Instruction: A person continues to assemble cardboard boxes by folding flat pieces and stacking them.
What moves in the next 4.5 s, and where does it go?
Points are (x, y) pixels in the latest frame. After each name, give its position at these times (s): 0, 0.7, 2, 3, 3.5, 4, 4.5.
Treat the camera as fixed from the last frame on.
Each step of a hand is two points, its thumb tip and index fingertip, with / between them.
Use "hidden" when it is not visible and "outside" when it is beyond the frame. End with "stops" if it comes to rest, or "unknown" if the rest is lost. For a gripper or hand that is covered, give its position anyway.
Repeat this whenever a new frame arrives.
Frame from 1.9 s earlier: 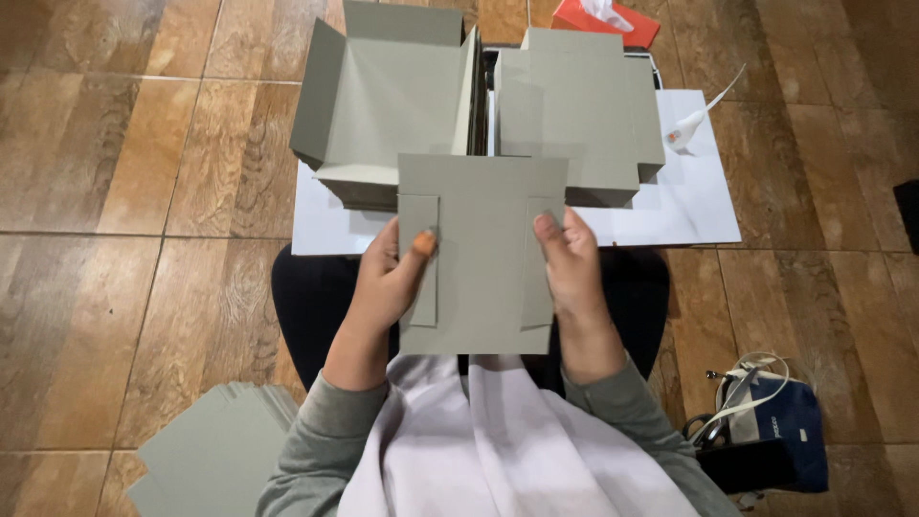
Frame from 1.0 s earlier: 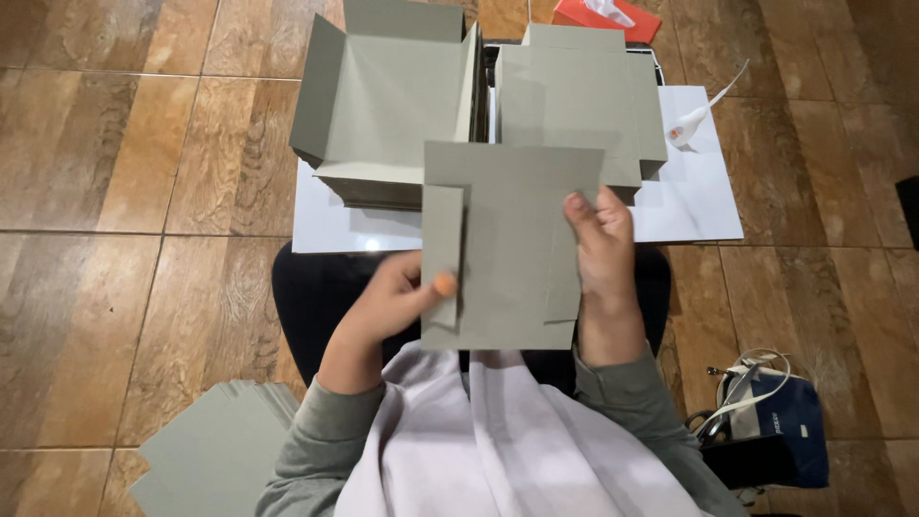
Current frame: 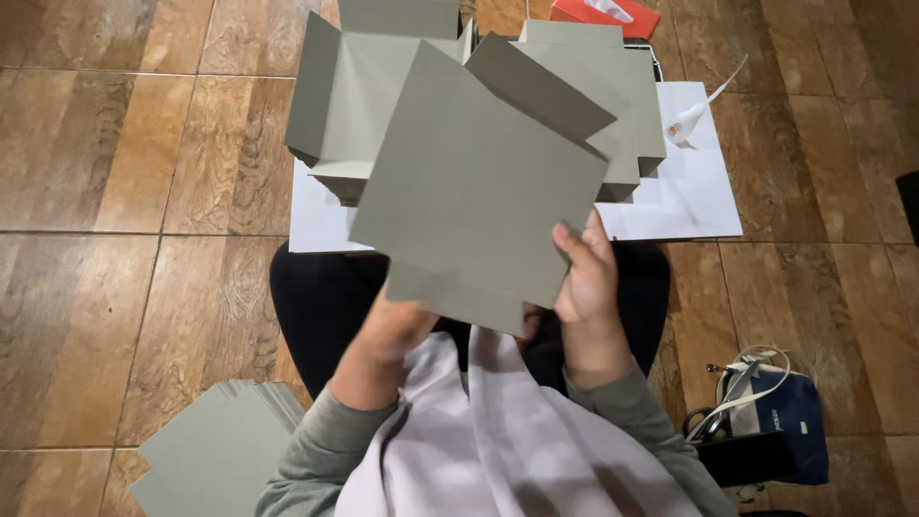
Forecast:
grey cardboard box blank: (484, 187) (481, 246) (474, 194) (389, 95) (387, 88) stops
grey cardboard box blank: (596, 79) (596, 79) (596, 79) (596, 79) (596, 79) (661, 102) (471, 236)
left hand: (445, 284)/(445, 234) (415, 219)/(444, 189) (446, 223)/(436, 208) (310, 87)/(304, 66) (317, 111)/(287, 56) (357, 182)/(312, 82) (407, 250)/(415, 233)
right hand: (554, 221)/(572, 181) (574, 214)/(543, 190) (523, 236)/(518, 232) (592, 220)/(555, 206) (557, 188)/(579, 141) (718, 219)/(711, 220) (551, 238)/(552, 207)

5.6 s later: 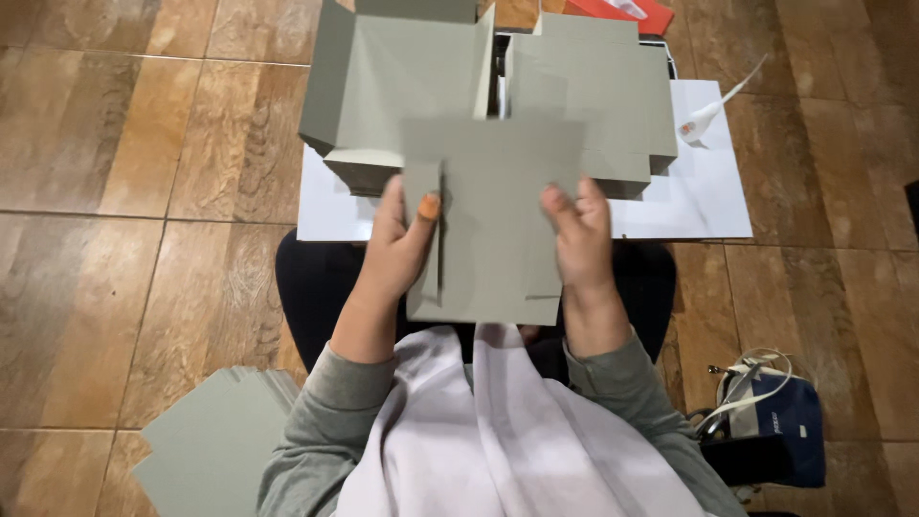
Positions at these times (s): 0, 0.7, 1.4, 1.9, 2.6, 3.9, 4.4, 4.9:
grey cardboard box blank: (491, 221) (480, 186) (457, 209) (504, 163) (487, 231) (469, 170) (402, 76) (393, 71)
left hand: (434, 191)/(437, 183) (433, 215)/(431, 207) (386, 197)/(382, 164) (443, 274)/(420, 200) (435, 215)/(435, 190) (416, 223)/(369, 139) (308, 72)/(298, 47) (315, 76)/(271, 27)
right hand: (552, 189)/(555, 170) (541, 198)/(536, 186) (535, 239)/(542, 191) (570, 220)/(582, 185) (555, 219)/(542, 201) (532, 231)/(544, 172) (575, 210)/(573, 179) (555, 191)/(575, 142)

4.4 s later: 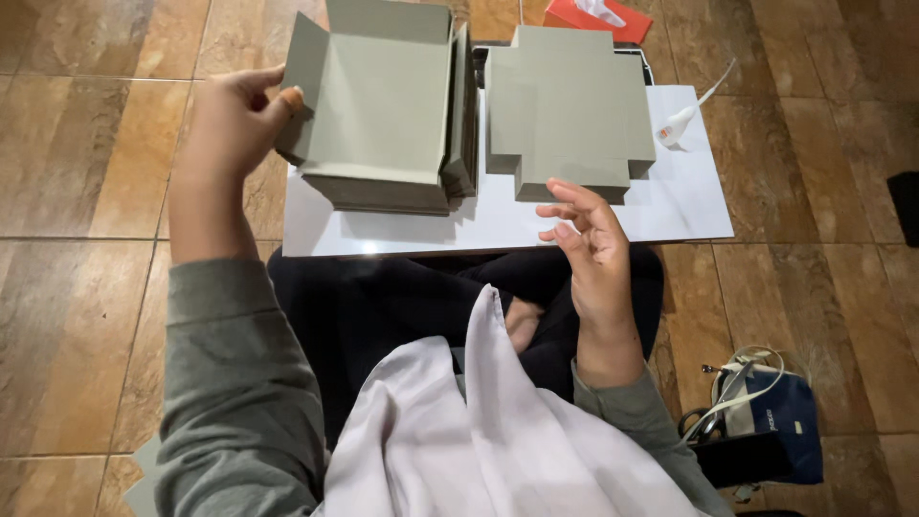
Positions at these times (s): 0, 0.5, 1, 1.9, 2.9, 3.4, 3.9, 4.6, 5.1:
grey cardboard box blank: (381, 101) (362, 102) stops
grey cardboard box blank: (569, 106) (569, 106) (579, 166) (458, 215) (446, 197) (492, 230) (467, 193) (471, 247) (463, 289)
left hand: (296, 95)/(286, 71) (302, 98)/(260, 53) (396, 242)/(385, 144) (363, 216)/(399, 206) (394, 226)/(403, 229) (441, 280)/(440, 272) (362, 268)/(394, 225) (410, 251)/(402, 213) (434, 244)/(432, 238)
right hand: (559, 222)/(555, 192) (543, 202)/(560, 154) (683, 221)/(698, 249) (568, 204)/(526, 196) (505, 233)/(507, 208) (559, 201)/(558, 195) (583, 217)/(585, 197) (526, 243)/(529, 212) (492, 255)/(500, 244)

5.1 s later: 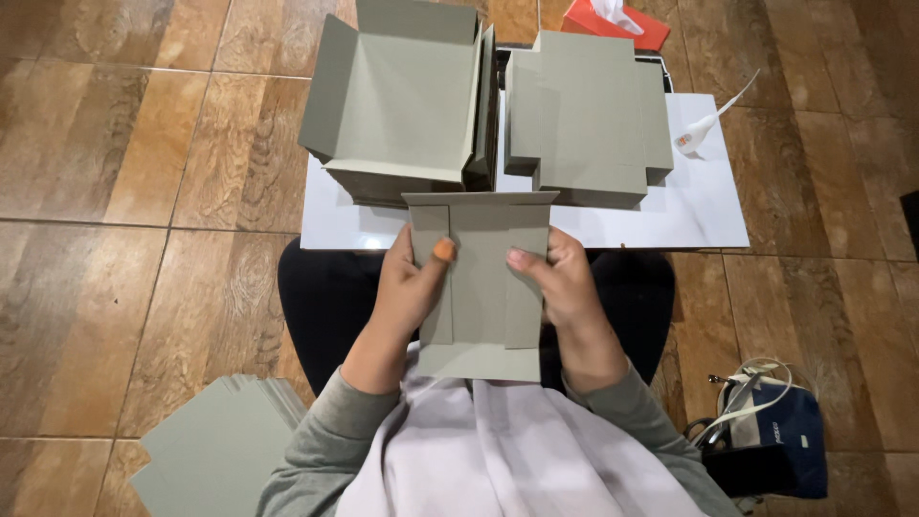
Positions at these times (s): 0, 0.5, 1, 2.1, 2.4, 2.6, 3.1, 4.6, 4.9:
grey cardboard box blank: (478, 284) (504, 239) (462, 198) (405, 92) stops
grey cardboard box blank: (587, 112) (587, 112) (587, 112) (587, 112) (594, 109) (704, 101) (498, 226) (493, 201) (492, 186)
left hand: (451, 238)/(449, 233) (460, 261)/(460, 273) (461, 259)/(400, 195) (312, 100)/(307, 74) (298, 124)/(271, 79) (346, 196)/(288, 130) (423, 255)/(435, 239) (460, 257)/(452, 268) (458, 257)/(439, 257)
right hand: (507, 252)/(515, 241) (545, 191)/(542, 181) (499, 275)/(549, 189) (561, 194)/(587, 142) (615, 192)/(595, 166) (763, 201)/(777, 189) (574, 235)/(579, 210) (549, 222)/(550, 205) (536, 254)/(560, 201)

